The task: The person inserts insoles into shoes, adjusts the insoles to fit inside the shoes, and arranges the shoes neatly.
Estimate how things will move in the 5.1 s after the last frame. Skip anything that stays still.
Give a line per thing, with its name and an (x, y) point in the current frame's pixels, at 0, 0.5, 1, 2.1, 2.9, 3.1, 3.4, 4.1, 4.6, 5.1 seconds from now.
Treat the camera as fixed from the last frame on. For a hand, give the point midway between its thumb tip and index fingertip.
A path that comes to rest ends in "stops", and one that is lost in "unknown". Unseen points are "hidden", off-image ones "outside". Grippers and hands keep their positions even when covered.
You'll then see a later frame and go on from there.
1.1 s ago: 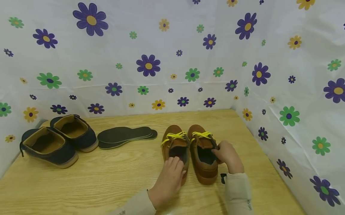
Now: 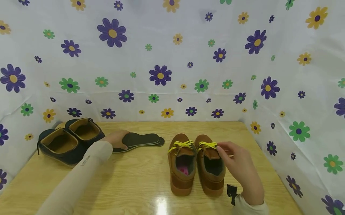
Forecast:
black insole: (135, 139) (135, 139) (135, 126) (177, 143) (183, 131) (177, 132) (175, 133) (188, 132) (207, 161) (207, 189)
left hand: (127, 137) (127, 137) (126, 129) (163, 140) (153, 126) (157, 127) (159, 127) (174, 126) (180, 148) (178, 147)
right hand: (209, 143) (209, 144) (208, 144) (196, 135) (203, 136) (201, 136) (196, 135) (186, 139) (198, 154) (197, 178)

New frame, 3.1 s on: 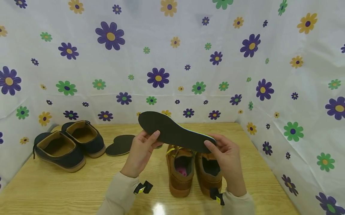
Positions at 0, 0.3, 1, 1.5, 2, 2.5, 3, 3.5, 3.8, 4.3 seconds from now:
black insole: (176, 133) (174, 133) (186, 132) (205, 161) (206, 188) (193, 173) (188, 173) (183, 161) stops
left hand: (156, 129) (158, 129) (173, 127) (178, 150) (176, 148) stops
right hand: (199, 137) (194, 136) (184, 140) (197, 155) (196, 178) (185, 162) (178, 158) (177, 165) (179, 175) (180, 170)

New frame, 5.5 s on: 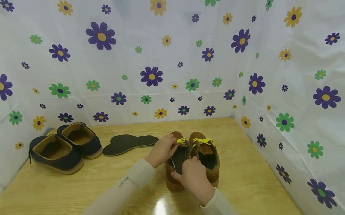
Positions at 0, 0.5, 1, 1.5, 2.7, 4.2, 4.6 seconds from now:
right hand: (174, 167) (175, 163) (172, 157) (169, 157) (170, 162) (198, 150) (197, 149)

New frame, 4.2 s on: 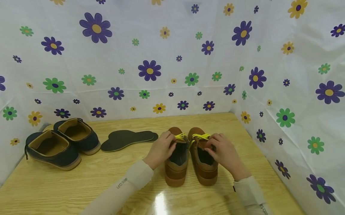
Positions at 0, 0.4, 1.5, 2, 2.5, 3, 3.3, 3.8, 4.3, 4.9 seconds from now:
left hand: (170, 141) (170, 141) (169, 143) (163, 147) (166, 150) (169, 148) (169, 146) (168, 146) (156, 151) (86, 135)
right hand: (197, 147) (196, 146) (197, 138) (201, 136) (205, 141) (203, 139) (203, 138) (207, 136) (190, 132) (192, 133)

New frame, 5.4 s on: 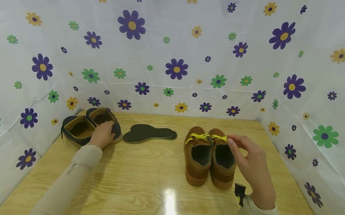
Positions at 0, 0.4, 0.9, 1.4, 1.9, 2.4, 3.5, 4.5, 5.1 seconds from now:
navy shoe with tan lining: (104, 122) (104, 125) (107, 132) (111, 141) (116, 149) (121, 163) (158, 165) (171, 150) (169, 151)
left hand: (113, 127) (112, 130) (112, 138) (118, 151) (124, 161) (135, 172) (153, 183) (166, 166) (165, 164)
right hand: (219, 137) (219, 137) (219, 138) (218, 139) (218, 139) (219, 140) (218, 140) (214, 141) (211, 142)

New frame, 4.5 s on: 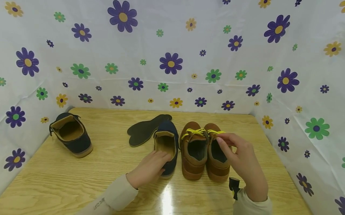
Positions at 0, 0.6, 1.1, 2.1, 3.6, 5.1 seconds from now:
black insole: (148, 131) (148, 131) (147, 131) (146, 121) (183, 136) (181, 140)
left hand: (161, 163) (161, 161) (133, 131) (132, 122) (151, 119) (167, 136)
right hand: (210, 137) (207, 138) (208, 137) (208, 138) (199, 133) (177, 137)

